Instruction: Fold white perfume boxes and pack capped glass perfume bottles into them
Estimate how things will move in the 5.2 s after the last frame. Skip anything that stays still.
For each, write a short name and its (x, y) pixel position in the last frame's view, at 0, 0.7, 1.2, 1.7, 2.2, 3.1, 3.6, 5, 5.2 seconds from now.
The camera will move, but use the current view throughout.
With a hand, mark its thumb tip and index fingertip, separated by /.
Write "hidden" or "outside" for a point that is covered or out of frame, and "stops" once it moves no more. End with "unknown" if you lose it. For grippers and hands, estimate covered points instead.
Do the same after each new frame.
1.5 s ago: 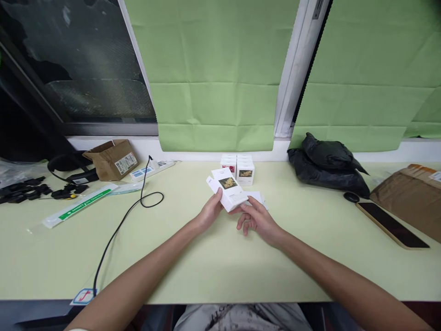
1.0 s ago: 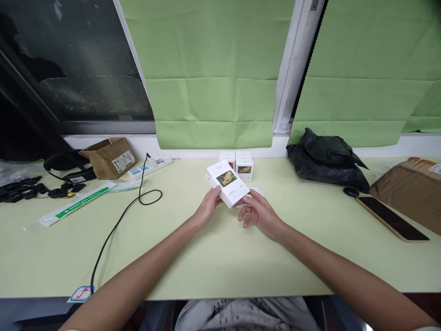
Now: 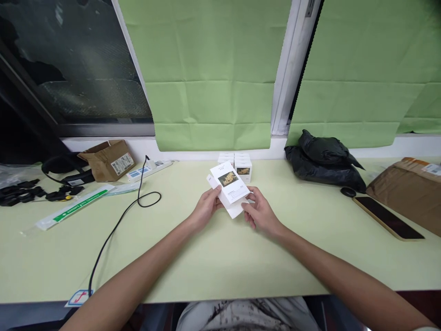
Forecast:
white perfume box with yellow picture: (230, 186) (232, 190) (227, 188) (184, 184) (179, 181) (172, 176) (168, 177) stops
white cardboard insert: (253, 193) (253, 193) (253, 193) (253, 193) (253, 193) (253, 193) (253, 193) (245, 198) (245, 198)
left hand: (221, 186)/(231, 187) (223, 188)/(229, 188) (220, 186)/(225, 186) (184, 179)/(179, 182) unknown
right hand: (242, 202)/(243, 192) (239, 206)/(237, 190) (239, 206)/(233, 203) (247, 197)/(242, 196) (257, 191)/(253, 189) (256, 193)/(255, 187) (253, 194)/(254, 187) (257, 193)/(254, 190) (258, 191)/(255, 188)

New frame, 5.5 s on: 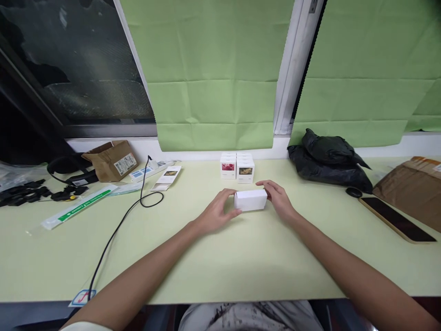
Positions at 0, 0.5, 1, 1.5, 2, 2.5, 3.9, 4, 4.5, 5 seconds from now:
white cardboard insert: (250, 200) (256, 218) (244, 215) (222, 198) (224, 204) (235, 217) (156, 211) (153, 211) (150, 211) (146, 212)
round glass perfume bottle: hidden (243, 199) (244, 200) (254, 191) (249, 198) (250, 198) (248, 198) (249, 198) (245, 200) (240, 202)
gold bottle cap: hidden (254, 196) (256, 201) (266, 191) (262, 197) (262, 197) (261, 197) (261, 198) (258, 197) (248, 192)
left hand: (241, 211)/(240, 192) (237, 207)/(241, 222) (234, 212)/(236, 212) (218, 188)/(214, 193) (223, 198)/(218, 196) (239, 232)/(237, 204) unknown
right hand: (264, 184)/(258, 186) (248, 209)/(245, 189) (244, 209)/(243, 196) (254, 200)/(256, 183) (253, 208)/(255, 195) (252, 207)/(254, 195) (252, 207)/(252, 195) (252, 207)/(252, 196) (251, 209)/(248, 196) (247, 211)/(243, 186)

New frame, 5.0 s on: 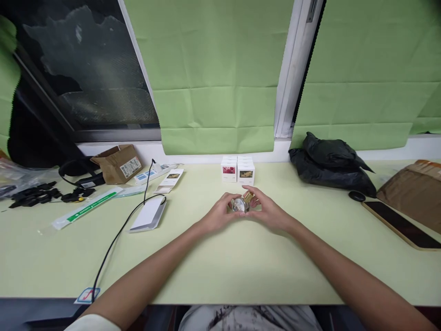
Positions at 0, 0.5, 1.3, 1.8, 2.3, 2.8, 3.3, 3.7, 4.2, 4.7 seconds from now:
round glass perfume bottle: (240, 205) (237, 208) (238, 210) (235, 207) (238, 204) (285, 180) (294, 181) stops
gold bottle cap: (248, 196) (243, 200) (257, 196) (258, 200) stops
left hand: (245, 214)/(243, 198) (245, 217)/(240, 204) (244, 215)/(238, 209) (242, 212)/(236, 207) (238, 209)/(235, 200) (232, 199)/(230, 190) (234, 203)/(234, 195) stops
right hand: (246, 214)/(243, 189) (242, 208)/(239, 200) (256, 200)/(254, 196) (257, 206)/(256, 202) (246, 208)/(244, 198) (287, 180)/(287, 175) (299, 183)/(298, 174) (294, 181)/(297, 175) (272, 216)/(278, 210) (277, 211)/(276, 209)

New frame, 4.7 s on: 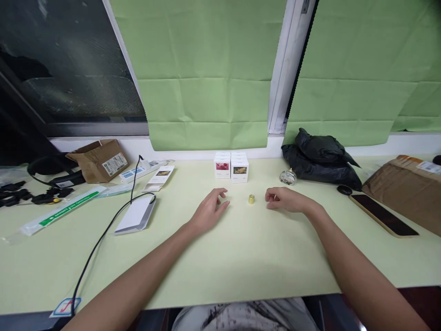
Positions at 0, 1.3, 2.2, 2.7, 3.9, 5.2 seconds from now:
gold bottle cap: (252, 199) (252, 199) (258, 191) (282, 183) stops
tiny gold spray nozzle: (268, 205) (285, 188) hidden hidden hidden hidden
white perfume box with yellow picture: (240, 170) (240, 170) (240, 170) (240, 170) (236, 185) (234, 209)
left hand: (227, 202)/(227, 193) (228, 205)/(230, 197) (229, 206)/(231, 199) (228, 205)/(230, 198) (234, 189)/(228, 183) (243, 230)/(237, 198)
right hand: (270, 206)/(270, 204) (286, 188)/(288, 187) (259, 193)/(258, 193) (279, 180)/(276, 177) (246, 190)/(244, 185) (242, 206)/(236, 198)

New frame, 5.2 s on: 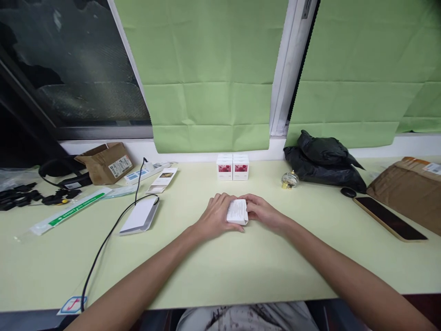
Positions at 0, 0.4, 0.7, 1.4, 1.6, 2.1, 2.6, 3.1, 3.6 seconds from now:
white perfume box with yellow picture: (236, 211) (229, 202) (229, 201) (232, 203) (230, 202) (223, 204) (214, 186) (222, 191) (222, 190)
white cardboard insert: hidden hidden hidden (241, 204) (242, 202) (250, 201) (260, 198) stops
left hand: (245, 232)/(239, 200) (237, 215)/(229, 193) (237, 216)/(229, 192) (238, 214)/(235, 191) (239, 215)/(234, 190) (228, 215)/(224, 196) (201, 177)/(219, 178) (217, 187)/(230, 185) (218, 190)/(230, 186)
right hand: (244, 209)/(238, 201) (248, 206)/(242, 208) (242, 201)/(243, 211) (241, 201)/(243, 206) (242, 200)/(244, 205) (265, 202)/(267, 204) (246, 197)/(246, 201) (240, 201)/(235, 202) (241, 202)/(237, 201)

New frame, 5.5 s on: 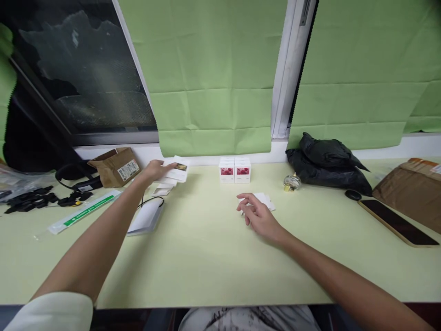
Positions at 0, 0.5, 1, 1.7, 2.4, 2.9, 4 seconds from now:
white cardboard insert: (262, 200) (262, 200) (262, 200) (262, 200) (250, 203) (252, 201) (233, 210)
right hand: (243, 205)/(238, 200) (243, 206)/(238, 202) (243, 207)/(238, 203) (242, 208)/(237, 204) (259, 192)/(255, 193) (267, 195)/(262, 195) (258, 201)/(261, 190)

